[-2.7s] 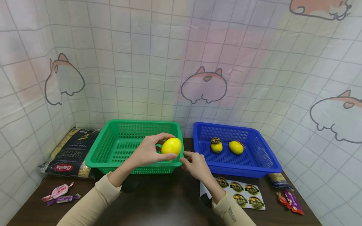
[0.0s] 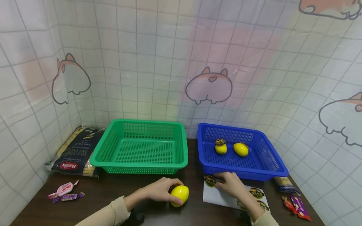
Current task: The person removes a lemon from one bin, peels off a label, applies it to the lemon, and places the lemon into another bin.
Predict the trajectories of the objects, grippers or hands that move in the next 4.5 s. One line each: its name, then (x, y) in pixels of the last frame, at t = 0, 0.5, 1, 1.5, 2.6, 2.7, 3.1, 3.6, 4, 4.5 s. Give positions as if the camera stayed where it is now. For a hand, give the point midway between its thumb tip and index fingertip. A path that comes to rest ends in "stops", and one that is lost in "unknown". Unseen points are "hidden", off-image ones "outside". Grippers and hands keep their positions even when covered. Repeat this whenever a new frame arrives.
round black and gold sticker: hidden (224, 187) (225, 187) (219, 184) (184, 196) (184, 196) (181, 197) (180, 196) (180, 193) (179, 192)
right hand: (212, 179) (217, 182) (221, 183) (217, 180) (182, 188) (180, 189) (178, 190) (176, 190) (176, 189) (175, 187)

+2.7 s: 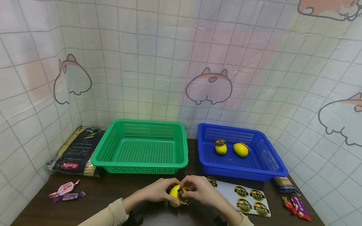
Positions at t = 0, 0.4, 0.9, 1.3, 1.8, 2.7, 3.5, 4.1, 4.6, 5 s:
round black and gold sticker: (184, 195) (182, 196) (181, 195) (181, 192) (180, 191) (178, 193) (180, 191) (180, 189) (181, 191) (182, 193)
left hand: (181, 191) (180, 191) (179, 193) (179, 193) (179, 192) (179, 192) (182, 188) (182, 182) stops
right hand: (181, 188) (178, 189) (177, 190) (176, 189) (175, 187) (175, 188) (180, 182) (181, 181) (182, 182) (184, 182)

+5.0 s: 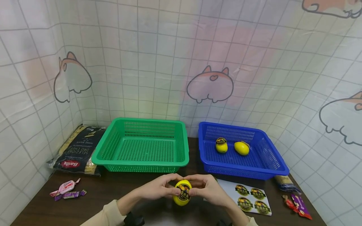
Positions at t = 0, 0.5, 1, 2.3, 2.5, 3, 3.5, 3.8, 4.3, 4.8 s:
yellow lemon: (182, 193) (183, 188) (183, 189) (188, 186) (190, 185) (197, 179) (204, 172) (208, 166) (213, 149) (217, 136)
round black and gold sticker: (183, 192) (185, 187) (184, 187) (190, 183) (191, 182) (198, 177) (205, 170) (209, 163) (215, 146) (219, 132)
left hand: (184, 183) (184, 179) (184, 179) (187, 175) (188, 174) (186, 168) (192, 168) (195, 167) (198, 164) (203, 162)
right hand: (185, 181) (188, 176) (186, 179) (187, 177) (188, 176) (194, 170) (201, 164) (205, 158) (209, 143) (214, 130)

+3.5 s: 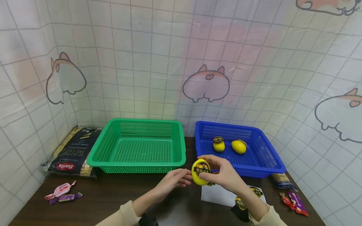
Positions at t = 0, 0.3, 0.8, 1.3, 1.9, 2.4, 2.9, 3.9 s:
yellow lemon: (201, 172) (204, 166) (210, 148) (214, 135) (220, 123) (229, 124) (230, 128) (229, 143)
round black and gold sticker: (202, 169) (206, 163) (211, 145) (215, 131) (222, 118) (231, 120) (232, 124) (229, 138)
left hand: (189, 168) (192, 166) (195, 164) (200, 162) stops
right hand: (198, 164) (201, 157) (206, 142) (211, 129) (218, 117) (228, 119) (229, 123) (226, 138)

